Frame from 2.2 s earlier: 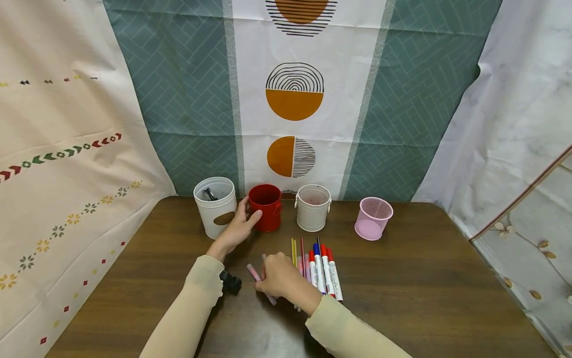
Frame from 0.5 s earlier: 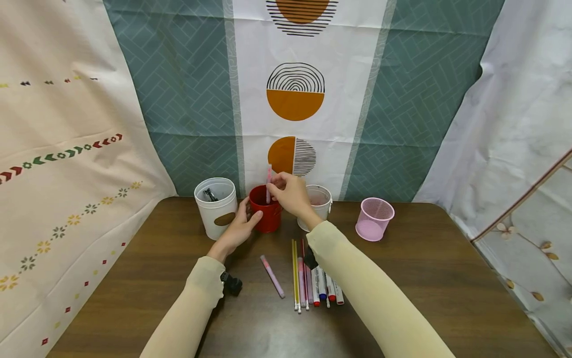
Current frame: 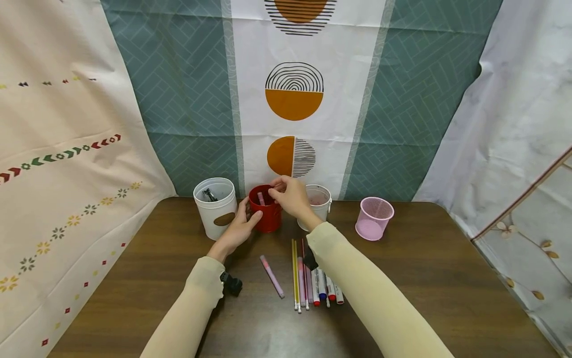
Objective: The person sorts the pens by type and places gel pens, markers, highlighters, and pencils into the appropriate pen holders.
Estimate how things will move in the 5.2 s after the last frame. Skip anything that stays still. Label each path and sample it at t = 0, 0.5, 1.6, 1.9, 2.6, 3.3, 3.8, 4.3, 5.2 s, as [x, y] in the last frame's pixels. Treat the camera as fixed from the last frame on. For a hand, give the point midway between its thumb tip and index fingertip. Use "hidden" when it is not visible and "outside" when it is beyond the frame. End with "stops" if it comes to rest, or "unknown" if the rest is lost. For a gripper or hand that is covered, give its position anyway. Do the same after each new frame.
pink highlighter: [272, 276] [272, 276] [272, 276] [272, 276] [272, 272] [281, 245] [284, 220] [286, 188] [271, 179]
right hand: [267, 188] [272, 201] [267, 253] [267, 266] [272, 282] [282, 252] [283, 228] [284, 196] [268, 183]

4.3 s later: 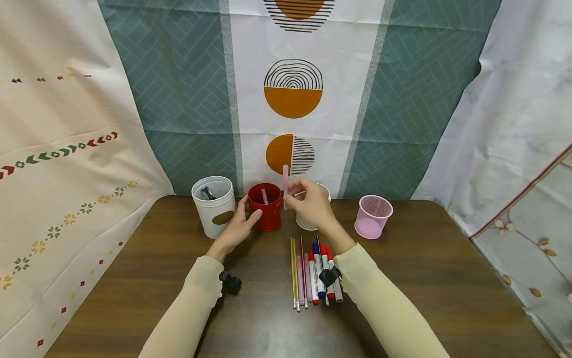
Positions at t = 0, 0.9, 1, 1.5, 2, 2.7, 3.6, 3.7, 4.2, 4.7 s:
pink highlighter: [285, 187] [269, 177] [269, 179] [260, 197] stops
right hand: [283, 194] [267, 182] [267, 184] [270, 184] [289, 198] [301, 246] [297, 269] stops

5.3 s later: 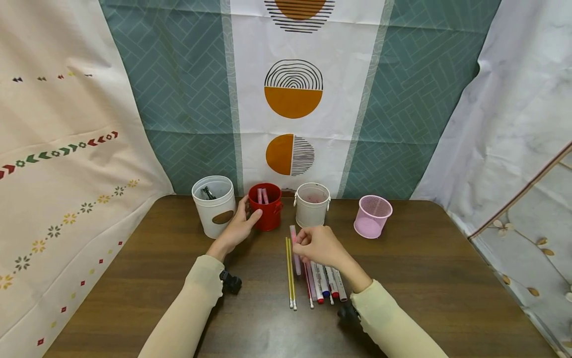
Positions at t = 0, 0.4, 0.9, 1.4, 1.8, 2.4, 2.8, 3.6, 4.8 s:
pink highlighter: [295, 250] [290, 221] [279, 181] [269, 182] [263, 197] hidden hidden hidden hidden
pink highlighter: hidden [316, 280] [316, 280] [316, 280] [316, 280] [316, 280] [316, 280] [316, 280] [306, 264]
right hand: [295, 249] [289, 220] [277, 182] [267, 181] [273, 184] [297, 211] [305, 235] [309, 264] [304, 261]

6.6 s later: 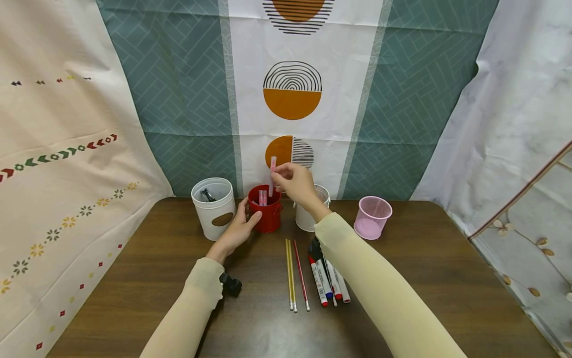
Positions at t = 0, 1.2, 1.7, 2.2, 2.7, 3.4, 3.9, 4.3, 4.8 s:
pink highlighter: [272, 177] [260, 199] hidden hidden hidden hidden hidden hidden hidden
left hand: [251, 205] [251, 204] [252, 204] [250, 205] [250, 203] [253, 194] [276, 196] [292, 203] [297, 201]
right hand: [270, 175] [277, 182] [307, 187] [327, 205] [343, 217] [352, 217] stops

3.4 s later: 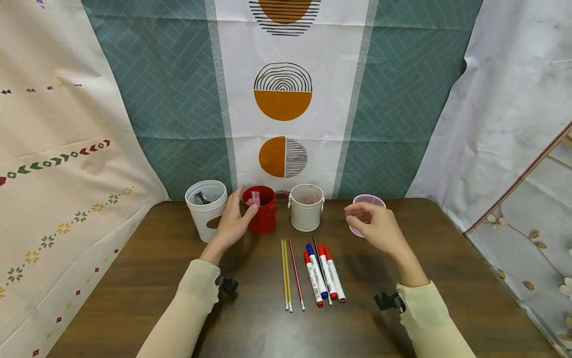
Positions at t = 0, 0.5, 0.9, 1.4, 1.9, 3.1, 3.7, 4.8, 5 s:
left hand: [247, 195] [269, 196] [285, 203] [291, 201] stops
right hand: [345, 216] [347, 215] [348, 215] [346, 217] [345, 218] [326, 228] [288, 266] [290, 281] [295, 276]

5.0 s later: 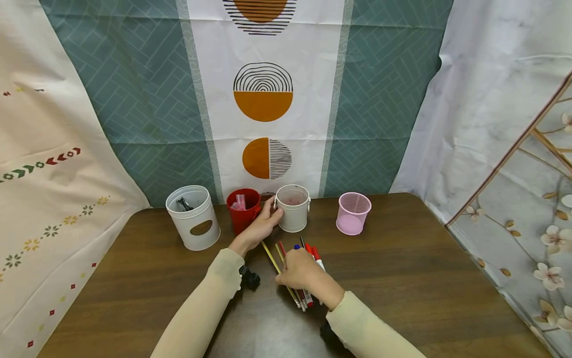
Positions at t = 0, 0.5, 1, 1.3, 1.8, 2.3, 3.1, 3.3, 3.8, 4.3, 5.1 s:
yellow pencil: [281, 274] [298, 261] [303, 201] [306, 168] [295, 172] [283, 192] stops
right hand: [282, 279] [301, 267] [301, 213] [302, 182] [294, 179] [295, 183] [291, 212] [286, 233] [281, 261] [282, 272] [288, 273]

